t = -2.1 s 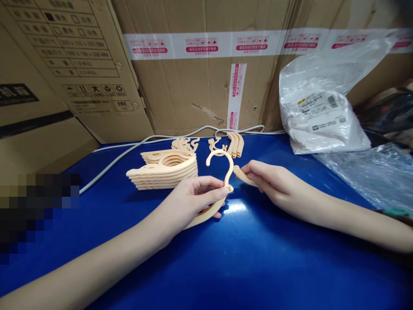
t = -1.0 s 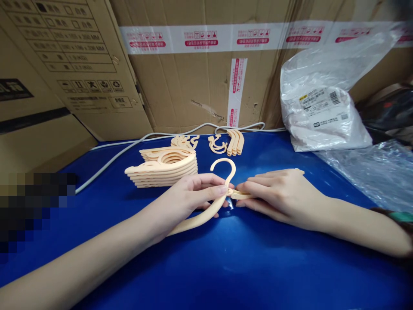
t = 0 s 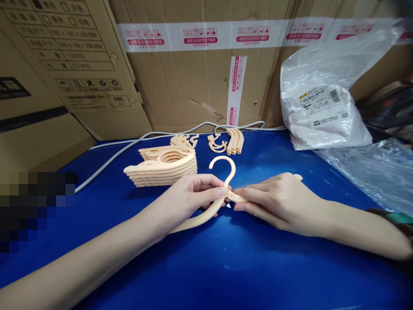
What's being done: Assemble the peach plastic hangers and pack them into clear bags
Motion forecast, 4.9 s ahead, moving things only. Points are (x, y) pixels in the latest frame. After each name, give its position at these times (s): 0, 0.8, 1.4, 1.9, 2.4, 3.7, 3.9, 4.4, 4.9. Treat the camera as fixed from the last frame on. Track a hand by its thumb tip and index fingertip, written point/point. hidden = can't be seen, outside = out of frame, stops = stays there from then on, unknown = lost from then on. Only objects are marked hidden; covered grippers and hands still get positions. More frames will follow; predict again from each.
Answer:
peach hanger body with hook: (217, 202) (219, 203) (220, 200) (219, 198) (220, 198) (227, 208) (227, 207) (227, 207) (228, 210)
curved peach hanger arm: (261, 192) (263, 194) (263, 193) (258, 192) (255, 185) (254, 189) (253, 189) (251, 185) (243, 181)
left hand: (236, 190)/(232, 199) (237, 192)/(234, 200) (231, 195)/(229, 206) (228, 204)/(227, 204) (227, 205)/(225, 205) (232, 219)/(231, 214) (232, 218)/(230, 215) (231, 214)/(230, 209) (238, 216)/(231, 209)
right hand: (239, 206)/(244, 206) (236, 202)/(248, 212) (237, 206)/(242, 211) (237, 206)/(243, 200) (235, 210)/(251, 185) (238, 222)/(230, 170) (238, 223)/(229, 172) (240, 212)/(240, 192) (243, 216)/(242, 201)

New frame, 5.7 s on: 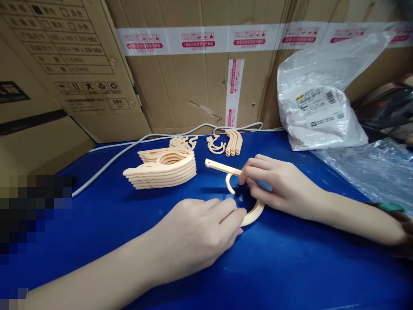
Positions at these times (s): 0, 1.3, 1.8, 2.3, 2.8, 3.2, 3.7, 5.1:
peach hanger body with hook: (248, 215) (250, 193) (255, 187) (257, 186) (259, 183) (259, 184) (261, 185) (253, 188)
curved peach hanger arm: (237, 172) (245, 171) (252, 163) (253, 162) (257, 156) (255, 158) (259, 161) (250, 159)
small peach hanger extension clip: hidden hidden hidden (179, 141) (179, 139) (178, 124) (235, 169) (218, 204)
left hand: (239, 226)/(242, 219) (213, 163)/(212, 161) (183, 136)/(173, 134) (186, 143)/(178, 141) (183, 143)/(176, 144) (189, 109)/(180, 115) (222, 180)/(230, 179) (225, 212)/(213, 215)
right hand: (250, 185)/(243, 188) (241, 196)/(234, 190) (241, 202)/(241, 205) (245, 200)/(241, 200) (242, 199)/(232, 191) (242, 197)/(236, 193) (245, 198)/(241, 197) (240, 206)/(236, 200)

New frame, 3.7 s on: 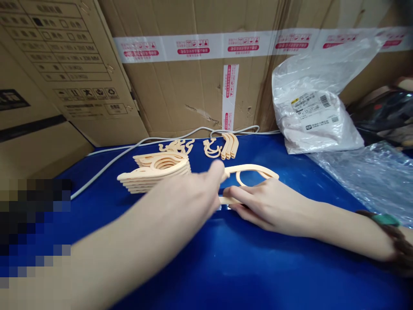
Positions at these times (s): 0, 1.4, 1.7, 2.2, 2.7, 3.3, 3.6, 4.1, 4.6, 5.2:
peach hanger body with hook: (249, 191) (241, 194) (241, 195) (240, 196) (240, 195) (239, 198) stops
curved peach hanger arm: (248, 167) (238, 165) (238, 168) (236, 174) (236, 173) (235, 177) (235, 175) (235, 173) stops
small peach hanger extension clip: (221, 177) (206, 210) (206, 210) (204, 209) (205, 210) (204, 212) (204, 212) (204, 213) (199, 217) (199, 218)
left hand: (208, 187)/(216, 186) (213, 219)/(200, 222) (210, 211)/(198, 219) (211, 208)/(196, 218) (210, 208)/(197, 219) (206, 208)/(194, 220) (208, 209)/(195, 217) (208, 212)/(195, 218) (207, 215)/(194, 223) (206, 216)/(193, 224)
right hand: (232, 205)/(230, 202) (226, 213)/(225, 206) (225, 213)/(237, 213) (222, 211)/(239, 215) (223, 212)/(240, 215) (220, 213)/(240, 218) (222, 212)/(241, 216) stops

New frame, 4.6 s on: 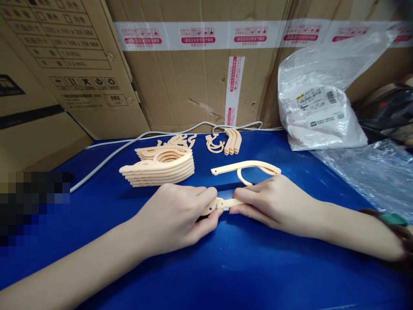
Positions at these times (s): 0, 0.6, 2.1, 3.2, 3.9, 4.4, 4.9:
peach hanger body with hook: (250, 192) (250, 192) (244, 194) (242, 194) (241, 195) (242, 196) (247, 208)
curved peach hanger arm: (247, 164) (246, 165) (234, 163) (238, 164) (236, 175) (237, 173) (240, 166)
small peach hanger extension clip: (208, 209) (208, 211) (208, 219) (207, 209) (205, 208) (206, 209) (205, 224)
left hand: (216, 208)/(202, 216) (215, 209)/(202, 217) (218, 222)/(202, 229) (210, 207)/(204, 215) (209, 205)/(203, 211) (211, 207)/(205, 214) (211, 223)/(211, 227)
right hand: (233, 207)/(248, 210) (233, 208)/(248, 211) (235, 213)/(233, 202) (238, 199)/(238, 193) (241, 178)/(238, 180) (240, 180)/(237, 183) (239, 175)/(239, 181)

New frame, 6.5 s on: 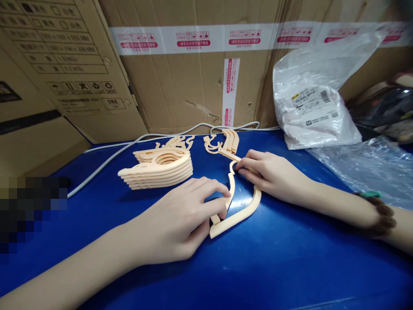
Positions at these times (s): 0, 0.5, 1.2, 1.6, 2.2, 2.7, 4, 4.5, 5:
peach hanger body with hook: (246, 207) (246, 207) (244, 206) (240, 203) (237, 209) (234, 210) (202, 197) (202, 198) (203, 194)
curved peach hanger arm: (241, 161) (242, 161) (242, 162) (240, 165) (239, 183) (238, 185) (211, 225) (208, 226) (211, 222)
small peach hanger extension clip: (227, 202) (232, 209) (230, 207) (223, 201) (220, 196) (219, 192) (214, 192) (214, 192) (216, 189)
left hand: (204, 214)/(222, 224) (209, 201)/(226, 206) (228, 225)/(227, 206) (222, 214)/(225, 205) (212, 205)/(211, 202) (214, 202)/(215, 193) (206, 190)/(209, 195) (192, 151)/(189, 154) (158, 145)/(165, 143)
right hand: (241, 171)/(235, 172) (241, 171)/(235, 172) (242, 173)/(235, 172) (239, 177)/(238, 179) (235, 203)/(242, 201) (235, 207)/(239, 202) (235, 213)/(240, 210) (236, 219)/(240, 214) (237, 199)/(242, 202)

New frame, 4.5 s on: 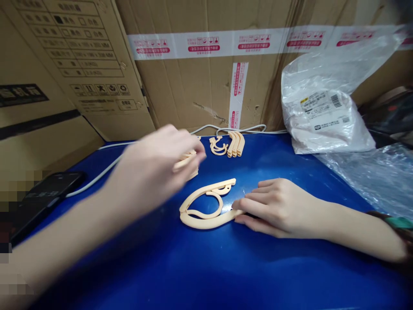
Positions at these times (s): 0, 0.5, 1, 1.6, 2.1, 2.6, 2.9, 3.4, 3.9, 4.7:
peach hanger body with hook: (206, 196) (208, 193) (206, 193) (205, 197) (210, 195) (205, 185) (202, 185) stops
curved peach hanger arm: (212, 223) (215, 220) (213, 220) (214, 221) (219, 219) (218, 210) (220, 210) (217, 210) (217, 204) (218, 198)
small peach hanger extension clip: (218, 191) (221, 188) (219, 188) (219, 190) (222, 189) (218, 179) (217, 179) (218, 178) (217, 175) (216, 171)
small peach hanger extension clip: hidden hidden (168, 142) (231, 171) (242, 186) (242, 179) (242, 176) (241, 179) (250, 175) (252, 182)
left hand: (200, 152)/(197, 154) (166, 145)/(172, 143) (164, 140)/(166, 145) (212, 177)/(215, 177) (212, 187)/(213, 196) (203, 188)/(208, 185) (220, 205)/(217, 215) (231, 216)/(231, 197) (224, 205)/(220, 207) (221, 200)/(227, 197)
right hand: (239, 218)/(243, 214) (241, 199)/(245, 202) (247, 200)/(254, 210) (252, 184)/(249, 174) (242, 191)/(249, 194) (241, 180)/(248, 190) (242, 178)/(254, 191) (242, 183)/(251, 193) (246, 175)/(257, 191) (240, 191)/(256, 202)

